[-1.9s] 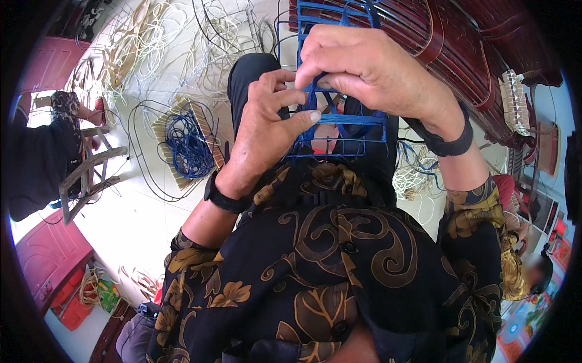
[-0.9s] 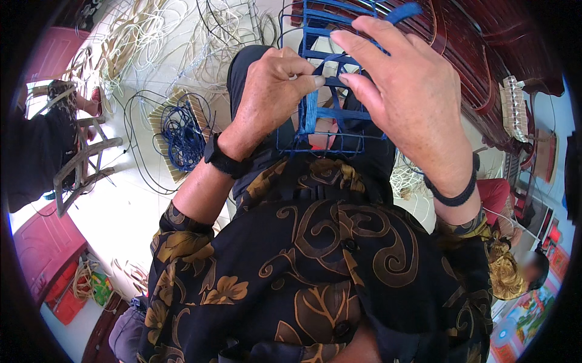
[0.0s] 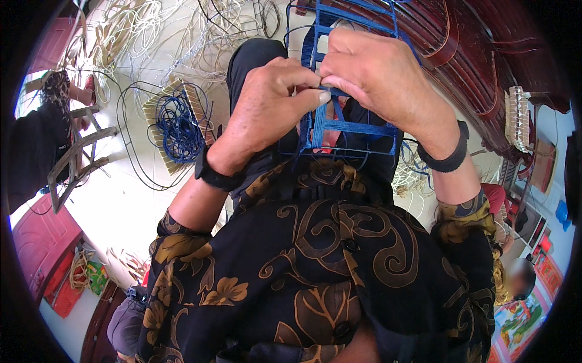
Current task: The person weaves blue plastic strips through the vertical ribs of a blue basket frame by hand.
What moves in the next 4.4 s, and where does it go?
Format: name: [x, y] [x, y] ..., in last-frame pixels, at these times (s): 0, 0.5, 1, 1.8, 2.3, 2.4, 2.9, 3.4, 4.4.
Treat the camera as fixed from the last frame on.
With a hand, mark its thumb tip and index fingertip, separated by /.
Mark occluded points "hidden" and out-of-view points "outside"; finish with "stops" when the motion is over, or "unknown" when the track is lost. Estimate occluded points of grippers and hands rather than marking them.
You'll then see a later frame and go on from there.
blue plastic weaving strip: [320, 113] [317, 110] [316, 122] [326, 126] [329, 127] [328, 126] [339, 109] [314, 136] [311, 138]
left hand: [319, 97]/[316, 91] [310, 110]/[301, 94] [320, 110]/[324, 109] [312, 132]/[314, 116] [320, 136]/[317, 132] [319, 137]/[312, 130] [314, 129]/[307, 122] [320, 118]/[324, 120] [322, 122]/[328, 122]
right hand: [333, 78]/[335, 70] [328, 82]/[333, 75] [327, 82]/[332, 77] [352, 108]/[364, 102] [358, 114]/[373, 116] [356, 116]/[371, 116] [351, 148]/[356, 148] [342, 133]/[347, 136] [329, 134]/[330, 132]

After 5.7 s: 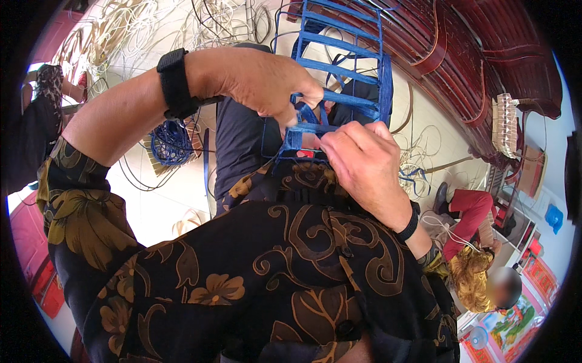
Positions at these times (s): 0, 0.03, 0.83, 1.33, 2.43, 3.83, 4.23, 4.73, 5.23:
blue wire basket frame: [338, 83] [339, 83] [337, 84] [333, 81] [333, 73] [329, 60] [330, 57] [323, 56] [329, 62]
blue plastic weaving strip: [307, 113] [307, 111] [323, 126] [303, 102] [314, 57] [324, 54] [315, 39] [329, 42] [340, 56]
small flat metal weaving tool: [311, 142] [310, 140] hidden hidden hidden hidden hidden hidden [326, 47]
left hand: [293, 115]/[297, 107] [294, 113]/[300, 104] [289, 92]/[302, 85] [288, 87]/[299, 84] [316, 47]/[325, 47] [311, 97]/[303, 88] [313, 51]/[317, 27] [340, 21]/[337, 29] [291, 66]/[300, 59]
right hand: [329, 147]/[334, 147] [328, 145]/[333, 145] [365, 191]/[370, 178] [297, 153]/[305, 149] [310, 82]/[318, 84] [320, 68]/[322, 55] [316, 60]/[319, 47] [324, 57]/[317, 50] [337, 72]/[336, 73]

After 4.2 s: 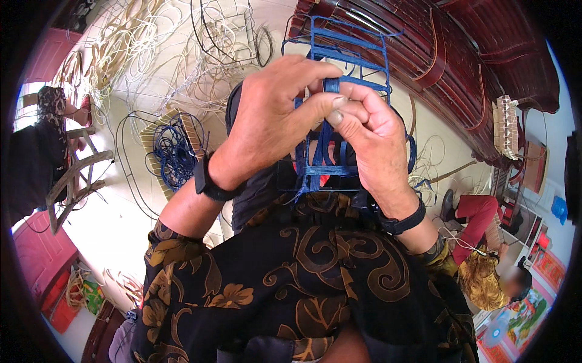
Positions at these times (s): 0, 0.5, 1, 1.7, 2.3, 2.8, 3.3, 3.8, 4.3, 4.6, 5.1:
blue plastic weaving strip: [331, 86] [345, 90] [354, 100] [339, 108] [323, 112] [319, 125] [319, 122] [334, 106] [328, 128] [322, 120] [321, 118]
small flat metal weaving tool: hidden hidden [340, 91] [325, 86] [318, 84] [317, 85] [316, 87] hidden hidden hidden hidden
left hand: [329, 100]/[333, 74] [356, 70]/[352, 75] [305, 107]/[313, 98] [308, 104]/[313, 93] [317, 134]/[307, 125] [307, 125]/[306, 116] [315, 139]/[306, 123] [311, 138]/[305, 122] [313, 145]/[316, 87] [306, 107]/[325, 81] [308, 100]/[303, 104]
right hand: [333, 109]/[333, 90] [341, 107]/[333, 97] [352, 118]/[350, 116] [336, 87]/[338, 90] [322, 85]/[324, 92] [322, 84]/[323, 91] [321, 86]/[322, 92] [334, 106]/[331, 115] [332, 130]/[335, 140] [324, 127]/[327, 138] [323, 125]/[324, 130]

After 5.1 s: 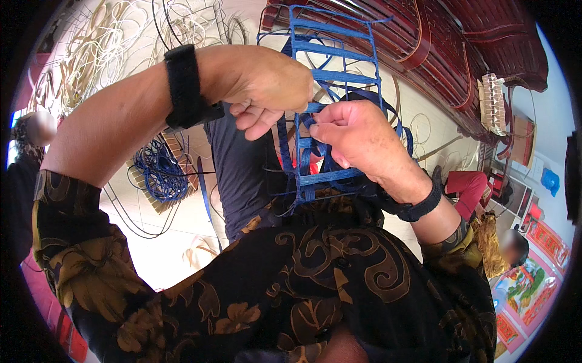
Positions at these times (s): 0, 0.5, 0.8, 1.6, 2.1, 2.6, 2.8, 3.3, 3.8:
blue plastic weaving strip: [309, 122] [309, 157] [303, 158] [313, 127] [315, 119] [305, 118] [305, 118] [303, 117] [312, 98]
left hand: [294, 104]/[287, 106] [301, 102]/[288, 118] [309, 94]/[296, 113] [304, 85]/[298, 90] [301, 61]/[295, 60] [316, 144]/[291, 79] [310, 144]/[288, 79] [308, 142]/[286, 84] [302, 88]/[292, 76]
right hand: [312, 130]/[313, 134] [319, 124]/[323, 128] [320, 129]/[327, 132] [324, 130]/[332, 135] [321, 102]/[327, 100] [303, 90]/[318, 93] [304, 87]/[321, 94] [304, 92]/[325, 97] [314, 86]/[327, 98]

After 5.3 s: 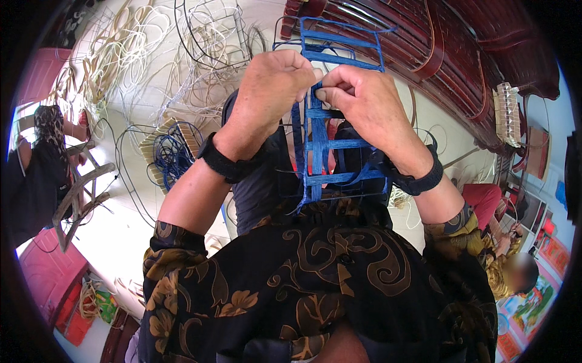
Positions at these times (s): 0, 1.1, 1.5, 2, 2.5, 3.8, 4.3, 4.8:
blue plastic weaving strip: [316, 102] [314, 104] [317, 91] [319, 89] [321, 83] [324, 63] [324, 59] [324, 49]
left hand: [319, 73]/[314, 77] [313, 71]/[308, 76] [311, 77]/[320, 69] [315, 81]/[328, 77] [310, 75]/[319, 66] [318, 58]/[333, 53] [312, 45]/[330, 40] [323, 42]/[334, 40]
right hand: [323, 91]/[330, 95] [319, 91]/[326, 97] [321, 89]/[324, 96] [323, 91]/[325, 99] [321, 93]/[326, 97] [316, 81]/[317, 85] [319, 72]/[329, 61] [320, 67]/[318, 65]

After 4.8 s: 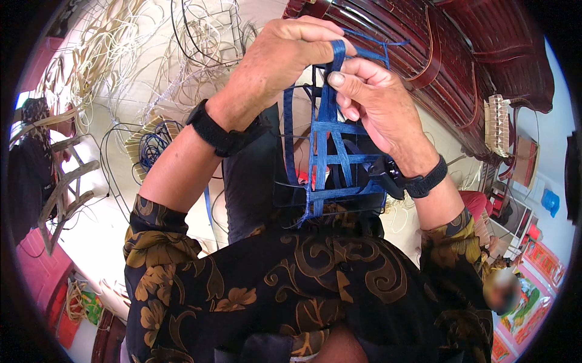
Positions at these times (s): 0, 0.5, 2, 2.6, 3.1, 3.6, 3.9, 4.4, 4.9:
blue plastic weaving strip: [336, 59] [334, 81] [325, 98] [322, 85] [321, 95] [323, 94] [319, 78] [320, 66] [319, 73]
left hand: [337, 51]/[346, 50] [318, 40]/[317, 43] [318, 53]/[305, 63] [325, 50]/[313, 49] [325, 48]/[310, 47] [324, 47]/[312, 46] [318, 51]/[320, 52] [309, 56]/[325, 48] [315, 47]/[324, 47]
right hand: [331, 78]/[327, 74] [336, 89]/[336, 97] [327, 75]/[336, 84] [331, 64]/[336, 64] [331, 82]/[336, 77] [332, 83]/[334, 84] [327, 78]/[327, 80] [329, 74]/[330, 76] [326, 74]/[331, 76]

